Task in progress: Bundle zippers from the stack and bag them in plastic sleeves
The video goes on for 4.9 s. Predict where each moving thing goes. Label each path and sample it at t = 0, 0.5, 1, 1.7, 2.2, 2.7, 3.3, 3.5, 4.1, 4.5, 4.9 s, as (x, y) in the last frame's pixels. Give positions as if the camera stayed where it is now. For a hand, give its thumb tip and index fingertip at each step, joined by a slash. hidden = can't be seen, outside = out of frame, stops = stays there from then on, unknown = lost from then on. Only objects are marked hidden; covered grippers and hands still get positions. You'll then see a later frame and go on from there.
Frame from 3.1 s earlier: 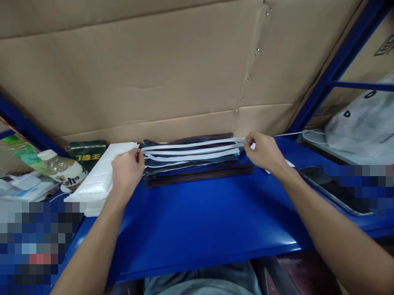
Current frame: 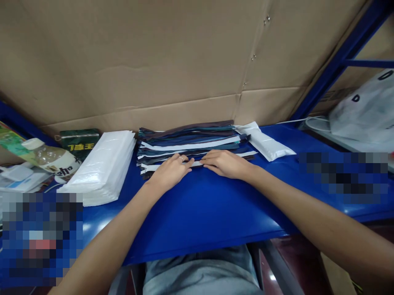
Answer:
bundle of dark and white zippers: (197, 166) (198, 167) (198, 167) (200, 164) (173, 164) (176, 173) (179, 154) (182, 149) (215, 173) (236, 188) (231, 184)
white plastic sleeve: (102, 159) (102, 159) (102, 159) (102, 159) (102, 159) (102, 159) (102, 159) (105, 164) (163, 168) (175, 175) (180, 181)
left hand: (190, 169)/(195, 160) (188, 167)/(194, 166) (194, 170)/(199, 171) (198, 157)/(198, 172) (163, 134)/(180, 145) (171, 140)/(179, 138) (139, 159)/(136, 154) (91, 186)/(94, 169) (186, 183)/(184, 183) (211, 187)/(207, 185) (201, 197)/(199, 166)
right hand: (207, 167)/(200, 168) (207, 167)/(206, 170) (203, 172)/(204, 167) (203, 171)/(200, 168) (176, 166)/(182, 180) (179, 156)/(174, 183) (183, 171)/(194, 176) (184, 168)/(194, 173) (223, 190)/(217, 185) (249, 200)/(251, 206) (245, 198)/(254, 200)

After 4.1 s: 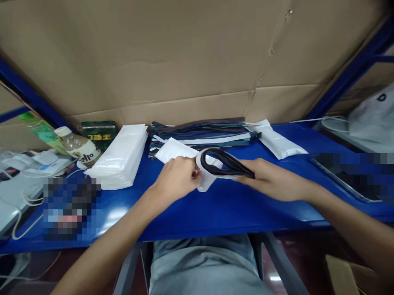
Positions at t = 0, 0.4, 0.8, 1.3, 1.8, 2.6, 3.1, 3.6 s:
bundle of dark and white zippers: (225, 163) (243, 180) (238, 176) (226, 174) (228, 165) (222, 167) (215, 163) hidden
white plastic sleeve: (180, 154) (185, 162) (191, 169) (191, 170) (186, 168) stops
left hand: (195, 172)/(194, 172) (219, 177)/(215, 175) (209, 186)/(208, 158) (210, 182)/(207, 165) (207, 173)/(202, 162) (202, 176)/(197, 153) (205, 174)/(198, 153) (200, 169)/(194, 154)
right hand: (232, 179)/(225, 175) (255, 191)/(257, 197) (252, 189)/(260, 192) (230, 185)/(242, 185) (232, 175)/(225, 164) (216, 174)/(207, 169) (209, 168)/(209, 171) (212, 161)/(220, 164)

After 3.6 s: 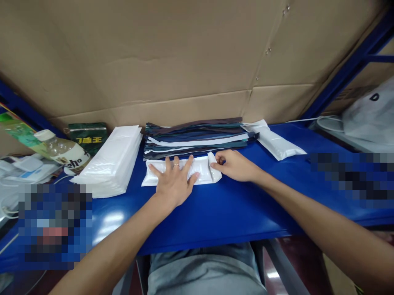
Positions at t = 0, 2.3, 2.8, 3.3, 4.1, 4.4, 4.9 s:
white plastic sleeve: (183, 171) (302, 123) (301, 127) (299, 135) stops
white zipper: (197, 143) (197, 143) (197, 143) (199, 142) (217, 144) (218, 143) (221, 142)
left hand: (199, 174)/(193, 158) (205, 177)/(206, 178) (201, 175)/(200, 177) (152, 143)/(149, 142) (189, 158)/(191, 158) (194, 163)/(195, 163) (195, 161)/(189, 168)
right hand: (212, 166)/(220, 169) (291, 94)/(293, 100) unknown

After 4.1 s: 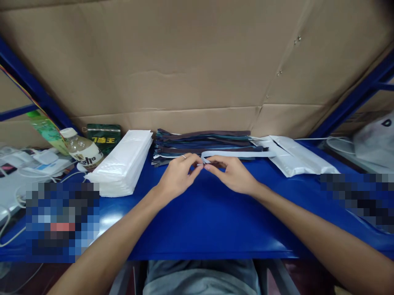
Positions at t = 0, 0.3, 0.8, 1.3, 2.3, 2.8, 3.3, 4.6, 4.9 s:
white zipper: (227, 153) (229, 152) (233, 151) (210, 150) (190, 161) (214, 163) (212, 175) (218, 175) (218, 175)
dark brown zipper: hidden hidden hidden hidden (207, 148) (207, 148) (207, 148) (235, 151) (235, 153)
left hand: (199, 164)/(200, 164) (203, 170)/(204, 170) (204, 168)/(198, 174) (169, 148)/(162, 154) (209, 181)/(207, 182) (182, 163)/(177, 167) (163, 169)/(154, 172) (211, 168)/(206, 171) (208, 167)/(203, 175)
right hand: (207, 167)/(202, 166) (206, 168)/(205, 169) (206, 171)/(207, 175) (254, 150)/(256, 153) (216, 182)/(212, 182) (250, 168)/(242, 160) (264, 165)/(261, 157) (213, 169)/(213, 173) (214, 171)/(214, 175)

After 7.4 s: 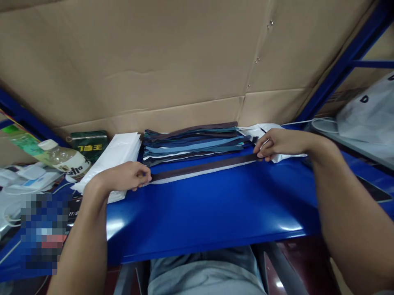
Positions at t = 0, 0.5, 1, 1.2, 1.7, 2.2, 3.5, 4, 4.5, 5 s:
white zipper: hidden hidden hidden hidden (180, 147) (199, 158) (191, 146) (196, 143) (174, 153) (171, 155)
left hand: (152, 180)/(147, 186) (153, 179)/(140, 187) (148, 160)/(147, 158) (146, 159)/(145, 159) (173, 153)/(175, 152) (195, 166)/(197, 163) (164, 151)/(164, 151) (150, 148)/(150, 148) (196, 169)/(190, 170) (195, 170)/(194, 172)
right hand: (260, 157)/(255, 157) (245, 159)/(250, 155) (232, 159)/(233, 159) (229, 168)/(226, 168) (204, 164)/(200, 157) (198, 166)/(199, 161) (219, 146)/(221, 149) (242, 136)/(243, 139) (205, 162)/(207, 162) (202, 167)/(202, 166)

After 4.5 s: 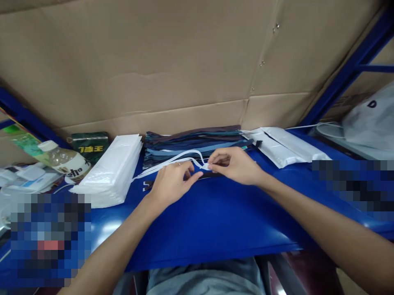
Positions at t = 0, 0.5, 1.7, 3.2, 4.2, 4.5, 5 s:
white zipper: (179, 159) (176, 162) (202, 163) (204, 178) stops
light blue zipper: (194, 150) (194, 150) (194, 150) (196, 150) (209, 148) (210, 149) (196, 154)
left hand: (199, 174)/(193, 174) (198, 174)/(197, 176) (148, 176)/(144, 182) (166, 155)/(166, 155) (200, 176)/(196, 177) (196, 172)/(192, 178) (171, 158)/(167, 165)
right hand: (209, 167)/(210, 167) (205, 171)/(205, 171) (261, 147)/(259, 143) (219, 162)/(219, 162) (202, 175)/(203, 179) (202, 176)/(205, 181) (222, 157)/(224, 161)

